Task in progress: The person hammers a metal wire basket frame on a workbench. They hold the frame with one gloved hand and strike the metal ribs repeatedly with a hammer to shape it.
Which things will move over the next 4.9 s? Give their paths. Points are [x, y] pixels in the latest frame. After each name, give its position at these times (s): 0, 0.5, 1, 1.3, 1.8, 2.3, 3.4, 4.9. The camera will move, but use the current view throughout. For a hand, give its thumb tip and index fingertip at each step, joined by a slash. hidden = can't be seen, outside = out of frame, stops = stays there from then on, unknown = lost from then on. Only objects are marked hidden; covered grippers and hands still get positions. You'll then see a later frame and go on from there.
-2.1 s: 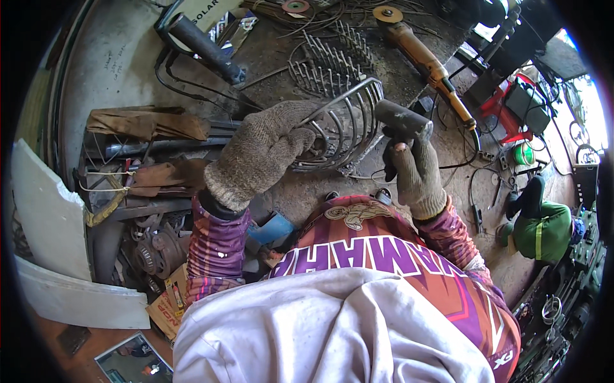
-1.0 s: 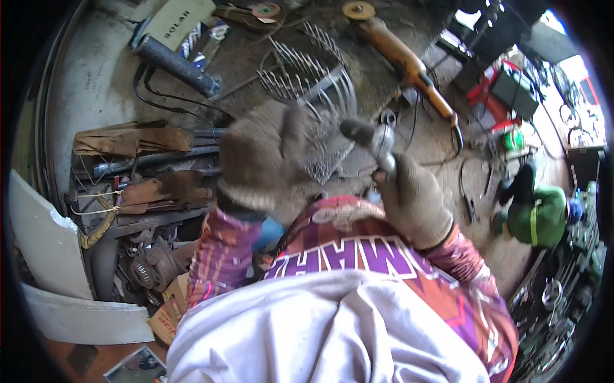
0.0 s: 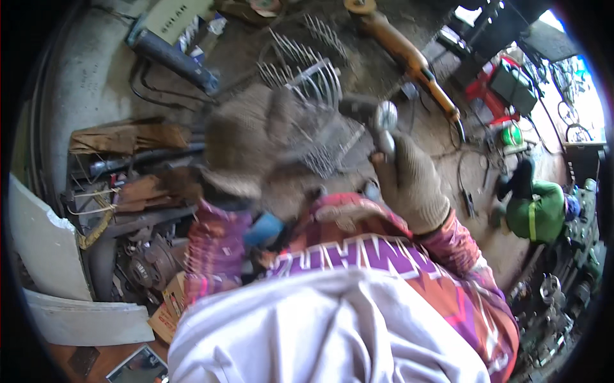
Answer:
curved metal wire basket frame: [312, 103] [305, 118] [300, 98] [299, 110] [298, 118] [310, 123] [309, 119] [301, 124]
steel hammer with metal handle: [377, 124] [353, 126] [366, 115] [372, 125] [344, 122] [348, 142] [347, 132] [347, 122]
left hand: [297, 109]/[283, 120] [286, 109]/[272, 120] [282, 105]/[267, 119] [270, 102]/[259, 113] [272, 115]/[263, 116] [289, 134]/[277, 134] [288, 126]/[275, 128] [289, 106]/[302, 93]
right hand: [378, 172]/[390, 147] [350, 159]/[356, 134] [369, 154]/[372, 137] [365, 155]/[373, 135] [344, 154]/[350, 134] [347, 171]/[352, 150] [347, 163]/[353, 141] [329, 151]/[342, 122]

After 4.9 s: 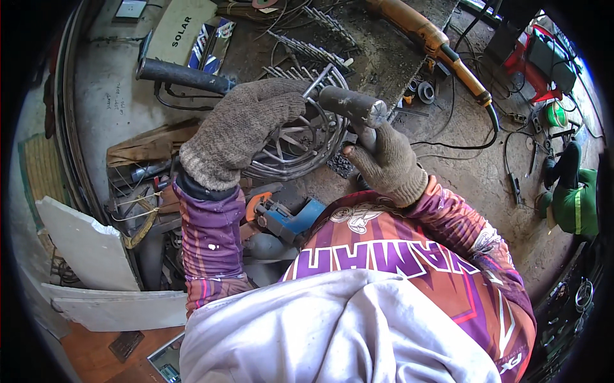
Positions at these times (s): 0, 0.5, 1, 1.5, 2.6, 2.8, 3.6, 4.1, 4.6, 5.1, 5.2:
curved metal wire basket frame: [305, 129] [311, 135] [307, 127] [294, 140] [312, 133] [314, 129] [309, 130] [307, 120] [313, 119] [310, 125] [309, 128]
steel hammer with metal handle: [360, 118] [356, 122] [365, 109] [361, 122] [357, 122] [427, 147] [354, 115] [372, 113] [405, 113] [367, 117] [355, 118]
left hand: [288, 114]/[302, 96] [297, 103]/[298, 100] [297, 144]/[287, 118] [251, 144]/[254, 118] [287, 133]/[278, 135] [287, 132]/[278, 134] [285, 127]/[274, 139] [286, 121]/[274, 132] [290, 123]/[277, 137] [285, 120]/[273, 136] [285, 120]/[273, 135]
right hand: [342, 153]/[355, 118] [340, 156]/[352, 114] [352, 146]/[361, 119] [356, 162]/[359, 135] [356, 164]/[364, 132] [376, 201]/[378, 152] [357, 161]/[365, 128] [367, 160]/[379, 130] [373, 182]/[381, 137] [360, 161]/[373, 133] [352, 160]/[366, 133]

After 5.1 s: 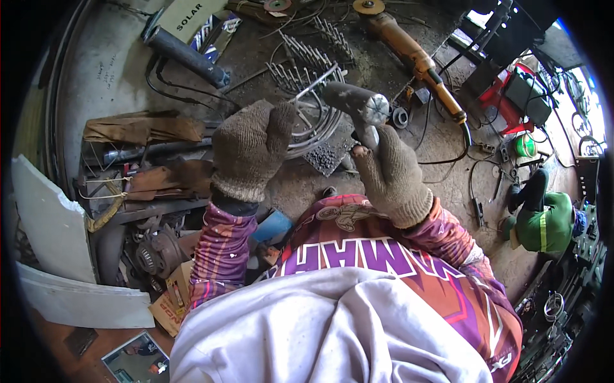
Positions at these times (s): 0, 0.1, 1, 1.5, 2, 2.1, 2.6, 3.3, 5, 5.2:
curved metal wire basket frame: [311, 115] [309, 118] [307, 115] [306, 109] [308, 115] [308, 115] [308, 107] [294, 112] [280, 110] [280, 110]
steel hammer with metal handle: [362, 115] [350, 116] [346, 116] [359, 114] [344, 116] [356, 113] [378, 110] [345, 91] [366, 105] [367, 102]
left hand: [291, 106]/[272, 121] [290, 105]/[272, 121] [286, 108]/[270, 120] [286, 106]/[273, 119] [286, 108]/[271, 118] [286, 109]/[271, 120] [283, 106]/[266, 123] [278, 97]/[279, 94] [216, 81]/[220, 68] [229, 88]/[226, 68]
right hand: [352, 152]/[364, 131] [344, 152]/[356, 132] [343, 151]/[355, 137] [354, 153]/[369, 139] [344, 150]/[358, 135] [351, 153]/[364, 135] [370, 144]/[378, 138] [318, 122]/[338, 107] [345, 116]/[350, 114] [349, 109]/[353, 112]

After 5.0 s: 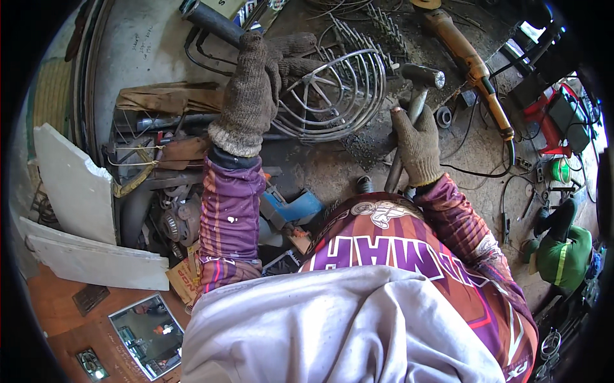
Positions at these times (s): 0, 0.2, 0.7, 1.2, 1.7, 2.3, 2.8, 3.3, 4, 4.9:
curved metal wire basket frame: [328, 96] [327, 96] [337, 97] [318, 98] [305, 109] [299, 122] [298, 125] [292, 103] [289, 97] [289, 98]
left hand: [261, 59]/[266, 46] [275, 67]/[272, 46] [308, 79]/[302, 72] [247, 95]/[252, 88] [262, 106]/[266, 100] [271, 115]/[272, 98] [268, 117]/[269, 103] [233, 120]/[237, 112] stops
right hand: [395, 111]/[399, 110] [399, 104]/[402, 107] [394, 101]/[398, 109] [395, 100]/[399, 106] [399, 97]/[400, 105] [401, 98]/[402, 104] [402, 98]/[403, 105] [403, 97]/[403, 103] [403, 95]/[404, 101] [408, 95]/[408, 100]

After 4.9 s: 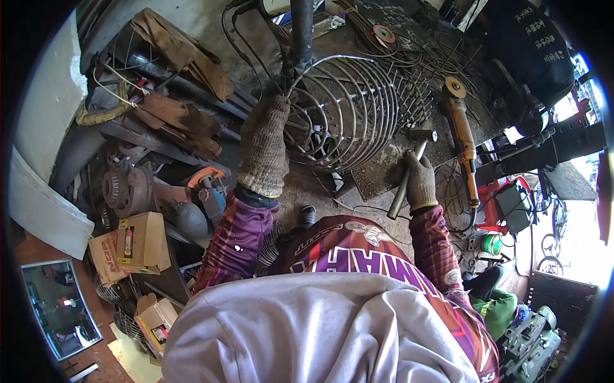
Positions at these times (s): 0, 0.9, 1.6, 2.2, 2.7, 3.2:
curved metal wire basket frame: [340, 113] [350, 131] [360, 143] [371, 149] [385, 155] [386, 153]
left hand: [279, 103]/[282, 97] [323, 143]/[316, 116] [317, 141]/[311, 121] [342, 148]/[342, 129] [362, 151]/[366, 134] [364, 143]/[366, 128]

